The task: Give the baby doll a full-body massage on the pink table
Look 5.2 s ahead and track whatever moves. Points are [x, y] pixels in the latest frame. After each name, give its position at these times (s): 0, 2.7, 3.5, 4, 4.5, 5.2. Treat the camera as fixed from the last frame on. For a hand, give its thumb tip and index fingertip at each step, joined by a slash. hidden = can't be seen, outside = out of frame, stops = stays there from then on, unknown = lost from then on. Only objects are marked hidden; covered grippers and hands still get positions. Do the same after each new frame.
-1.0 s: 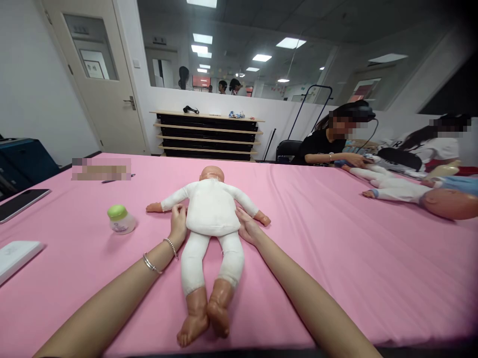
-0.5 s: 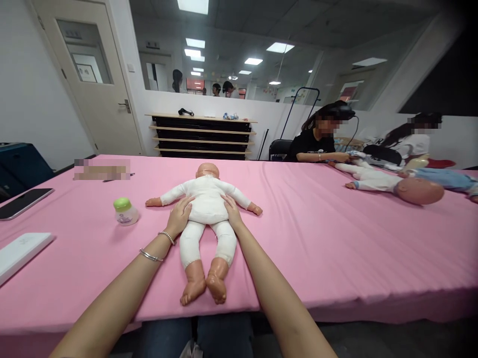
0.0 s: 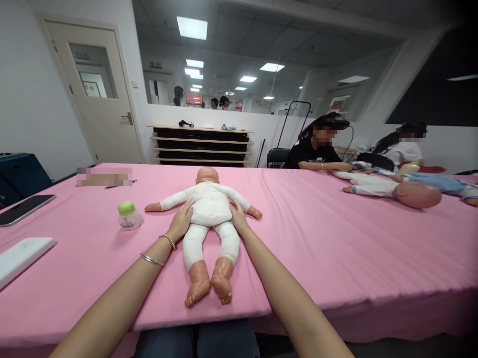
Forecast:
left hand: [192, 207]/[197, 201] [200, 224]/[203, 217] [175, 217]/[176, 215] [176, 218]/[177, 215] [177, 218]/[177, 215] [174, 216]/[175, 212]

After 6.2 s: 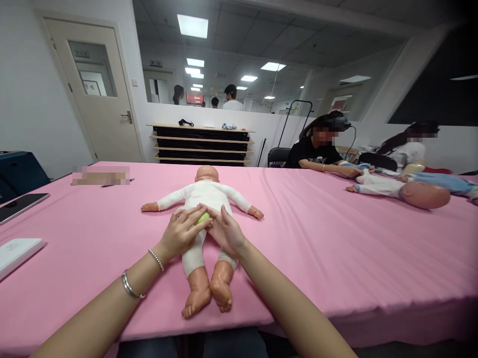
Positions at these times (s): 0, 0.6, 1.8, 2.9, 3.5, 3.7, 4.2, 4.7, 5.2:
small clear bottle with green cap: [200, 226] [162, 210] [153, 212] stops
left hand: [195, 225]/[209, 219] [171, 208]/[168, 195] [201, 229]/[211, 217] [182, 194]/[184, 190] [191, 197]/[196, 191] [182, 193]/[181, 186] [190, 199]/[191, 192] [190, 199]/[192, 191] [186, 194]/[186, 187]
right hand: [221, 202]/[199, 203] [222, 203]/[201, 207] [226, 202]/[205, 203] [236, 194]/[233, 190] [223, 197]/[221, 190] [231, 193]/[231, 187] [216, 198]/[214, 191] [222, 198]/[220, 190] [226, 196]/[225, 187]

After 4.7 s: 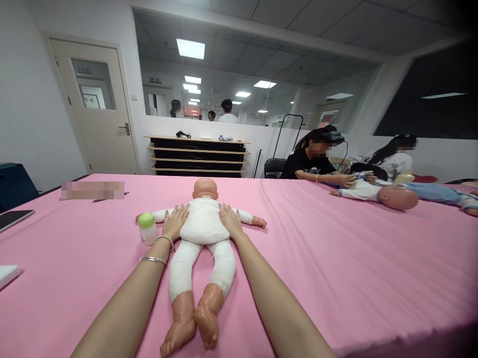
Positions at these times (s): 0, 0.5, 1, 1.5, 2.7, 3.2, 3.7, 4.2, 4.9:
left hand: [186, 214]/[188, 205] [182, 209]/[182, 200] [178, 207]/[176, 199] [173, 204]/[175, 197] [201, 226]/[204, 221] [200, 226]/[203, 218] [200, 227]/[204, 215] [198, 226]/[203, 217] [196, 225]/[196, 216]
right hand: [220, 211]/[218, 204] [224, 210]/[222, 200] [235, 207]/[238, 199] [233, 206]/[233, 201] [210, 223]/[205, 218] [205, 227]/[200, 224] [207, 225]/[202, 216] [209, 224]/[202, 217] [208, 225]/[210, 216]

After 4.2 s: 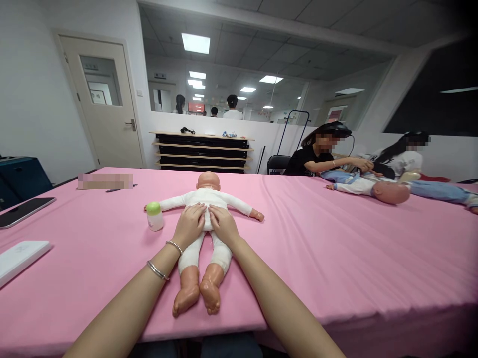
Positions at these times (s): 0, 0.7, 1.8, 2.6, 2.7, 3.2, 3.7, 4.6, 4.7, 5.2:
left hand: [203, 214]/[207, 207] [201, 213]/[201, 206] [200, 212]/[199, 206] [201, 212]/[204, 205] [204, 214]/[208, 207] [204, 214]/[207, 207] [210, 197]/[213, 192] [194, 215]/[195, 202] [200, 245]/[207, 231] [201, 245]/[209, 234]
right hand: [212, 213]/[206, 207] [212, 214]/[214, 206] [218, 211]/[217, 206] [220, 209]/[216, 202] [215, 211]/[210, 204] [211, 214]/[207, 206] unknown

